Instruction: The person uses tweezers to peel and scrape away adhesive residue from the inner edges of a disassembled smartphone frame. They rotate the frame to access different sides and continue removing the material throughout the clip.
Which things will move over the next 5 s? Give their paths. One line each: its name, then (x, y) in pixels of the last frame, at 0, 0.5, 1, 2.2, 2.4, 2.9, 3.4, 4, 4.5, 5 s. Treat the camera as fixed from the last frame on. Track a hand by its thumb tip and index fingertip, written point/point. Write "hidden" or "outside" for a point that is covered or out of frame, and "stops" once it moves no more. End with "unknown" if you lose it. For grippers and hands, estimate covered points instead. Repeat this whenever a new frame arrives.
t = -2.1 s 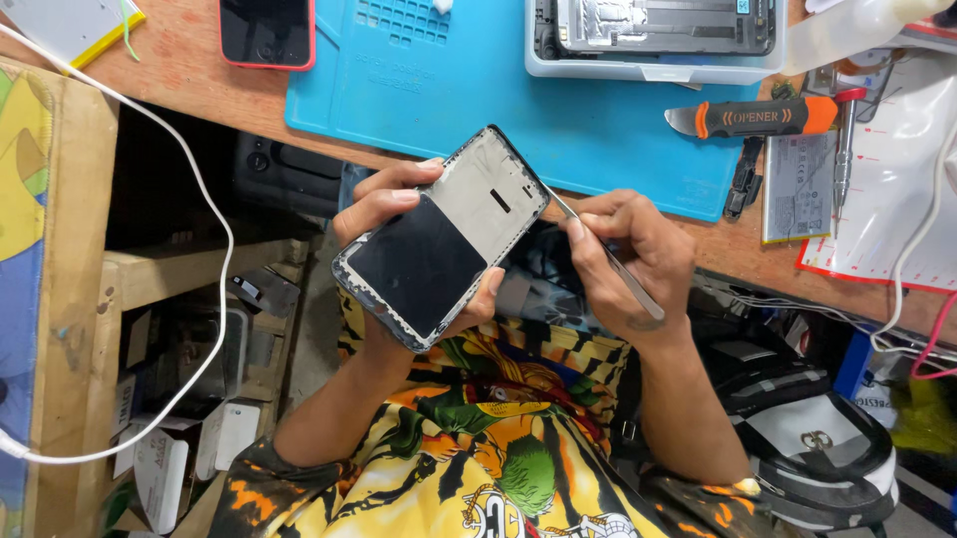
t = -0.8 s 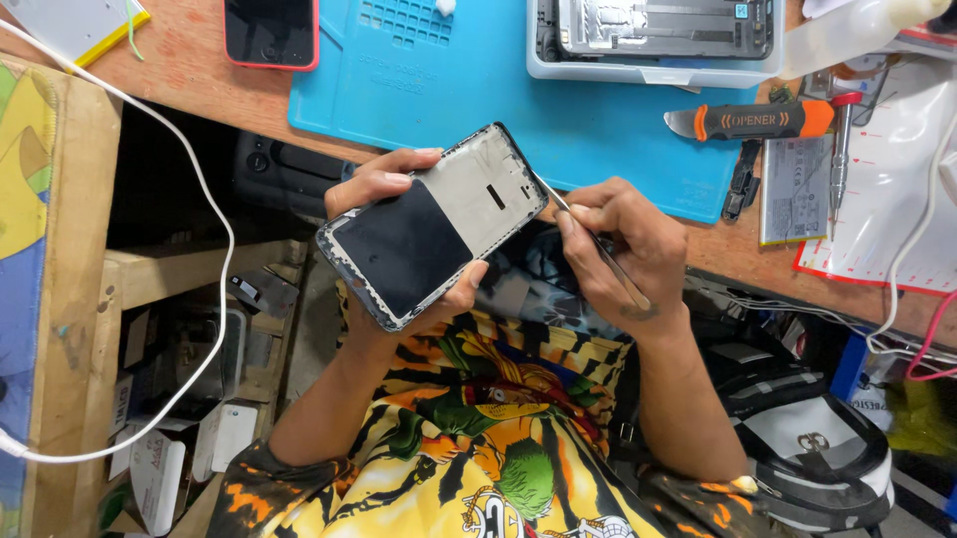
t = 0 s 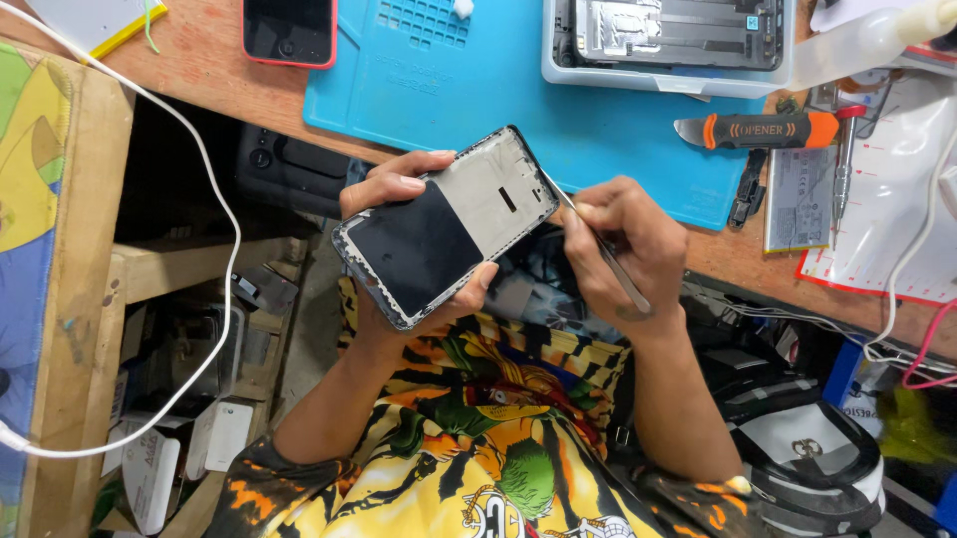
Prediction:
disassembled smartphone frame: (446, 226) (449, 228) (478, 255) (469, 252) (463, 245) (475, 308) (497, 324) (485, 312) (561, 342) (491, 245)
metal tweezers: (600, 247) (617, 270) (616, 281) (616, 264) (616, 254) (638, 264) (619, 272) (655, 283) (681, 278) (676, 219)
left hand: (493, 262)/(410, 197) (500, 268)/(420, 199) (534, 287)/(457, 249) (525, 281)/(440, 244) (515, 271)/(430, 232) (535, 354)/(443, 302) (551, 369)/(486, 325) (544, 367)/(446, 308) (543, 380)/(501, 288) (497, 285)/(496, 231)
right hand: (572, 210)/(592, 226) (593, 242)/(605, 248) (593, 245)/(599, 249) (590, 232)/(605, 247) (589, 227)/(604, 237) (579, 255)/(585, 231) (584, 250)/(598, 258) (621, 274)/(608, 267) (640, 255)/(626, 263) (662, 204)/(620, 170)

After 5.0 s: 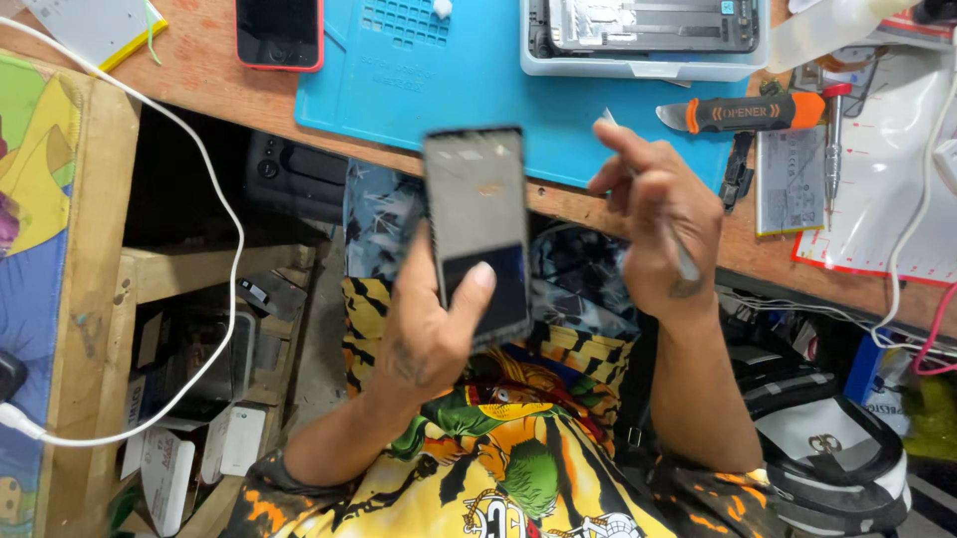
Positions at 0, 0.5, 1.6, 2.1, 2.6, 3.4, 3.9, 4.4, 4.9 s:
disassembled smartphone frame: (478, 236) (429, 162) (432, 158) (429, 155) (430, 154) (424, 176) (372, 221) (421, 182) (421, 183)
metal tweezers: (655, 202) (583, 268) (549, 268) (535, 245) (546, 257) (590, 222) (557, 225) (620, 301) (595, 287)
left hand: (484, 274)/(484, 223) (450, 199)/(415, 140) (455, 199)/(416, 142) (452, 193)/(415, 135) (452, 195)/(409, 141) (443, 221)/(409, 153) (395, 261)/(352, 190) (439, 231)/(409, 168) (440, 227)/(416, 172)
right hand: (638, 186)/(600, 157) (558, 242)/(566, 230) (524, 236)/(541, 244) (511, 208)/(529, 225) (523, 223)/(542, 238) (556, 215)/(556, 192) (503, 215)/(508, 207) (591, 267)/(576, 233) (586, 253)/(573, 227)

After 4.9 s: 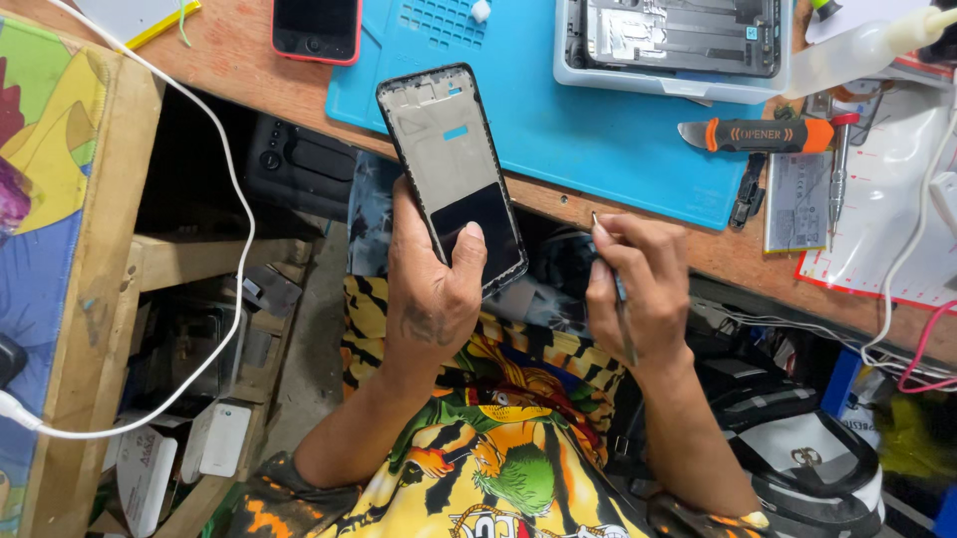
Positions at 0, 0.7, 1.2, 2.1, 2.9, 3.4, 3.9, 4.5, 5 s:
disassembled smartphone frame: (452, 179) (500, 166) (498, 164) (495, 161) stops
metal tweezers: (613, 290) (703, 319) (619, 281) (593, 268) (583, 260) (590, 271) (585, 259) (589, 254) (581, 241)
left hand: (469, 224)/(446, 168) (513, 206)/(492, 152) (515, 202)/(489, 145) (514, 202)/(484, 145) stops
right hand: (605, 256)/(596, 231) (747, 303)/(675, 236) (591, 242)/(606, 240) (567, 221)/(585, 239) (560, 217)/(579, 235) (563, 218)/(582, 240) (560, 210)/(576, 231) (561, 207)/(581, 232) (558, 201)/(575, 224)

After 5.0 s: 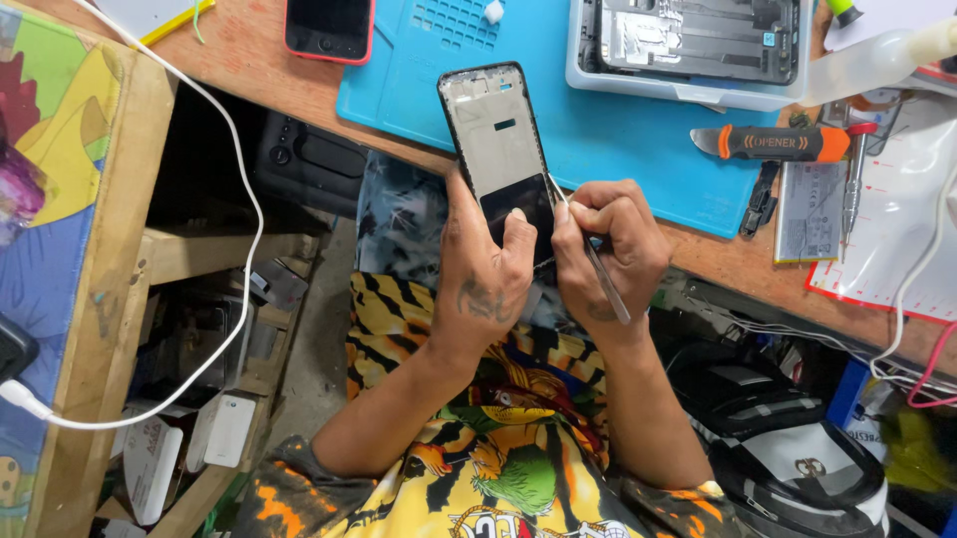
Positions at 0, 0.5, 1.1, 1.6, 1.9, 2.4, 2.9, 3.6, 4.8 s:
disassembled smartphone frame: (499, 170) (499, 173) (506, 204) stops
metal tweezers: (589, 250) (588, 248) (594, 277) (593, 280) (586, 250) (591, 270) (600, 267) (587, 253) (594, 250)
left hand: (518, 212)/(489, 154) (517, 212)/(486, 149) (522, 241)/(504, 190) (519, 240)/(499, 193) (518, 240)/(503, 193) (519, 239)/(502, 189) stops

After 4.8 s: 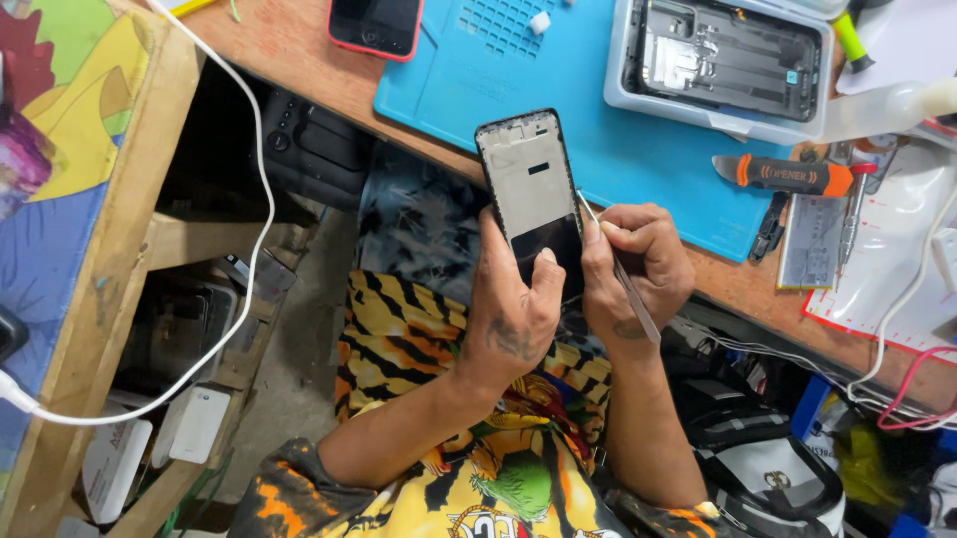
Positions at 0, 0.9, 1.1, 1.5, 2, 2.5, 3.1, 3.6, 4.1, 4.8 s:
metal tweezers: (618, 267) (609, 252) (599, 229) (605, 237) (600, 241) (602, 244) (610, 252) (600, 247) (595, 236) (597, 257)
right hand: (592, 220)/(608, 240) (586, 205)/(600, 227) (578, 184)/(593, 210) (581, 194)/(597, 220) (577, 199)/(597, 223) (578, 202)/(597, 224) (586, 210)/(602, 228) (578, 205)/(595, 226) (571, 199)/(588, 217) (573, 220)/(587, 227)

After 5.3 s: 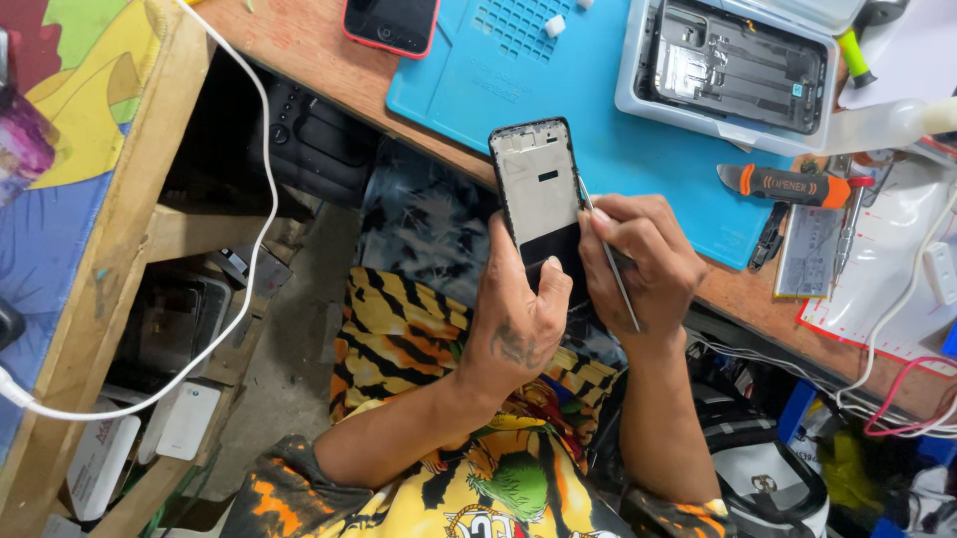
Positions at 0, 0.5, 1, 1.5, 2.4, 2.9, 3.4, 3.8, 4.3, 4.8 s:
disassembled smartphone frame: (541, 217) (552, 247) (547, 250) (564, 276) (551, 275) (556, 272) (561, 276) (549, 272) (535, 265) (595, 254)
metal tweezers: (609, 254) (620, 282) (621, 234) (663, 265) (645, 289) (652, 303) (671, 318) (648, 321) (675, 339) (626, 319)
left hand: (555, 260)/(538, 217) (559, 287)/(547, 240) (554, 290)/(539, 241) (554, 326)/(553, 272) (546, 329)/(545, 281) (549, 324)/(546, 272) (551, 327)/(551, 277) (543, 324)/(538, 267) (536, 312)/(529, 263) (553, 315)/(577, 256)
right hand: (587, 213)/(604, 229) (593, 236)/(612, 253) (591, 199)/(609, 211) (599, 247)/(635, 224) (591, 277)/(604, 253) (601, 277)/(611, 261) (642, 269)/(633, 290) (595, 298)/(605, 291) (635, 274)/(614, 295) (591, 276)/(588, 267)

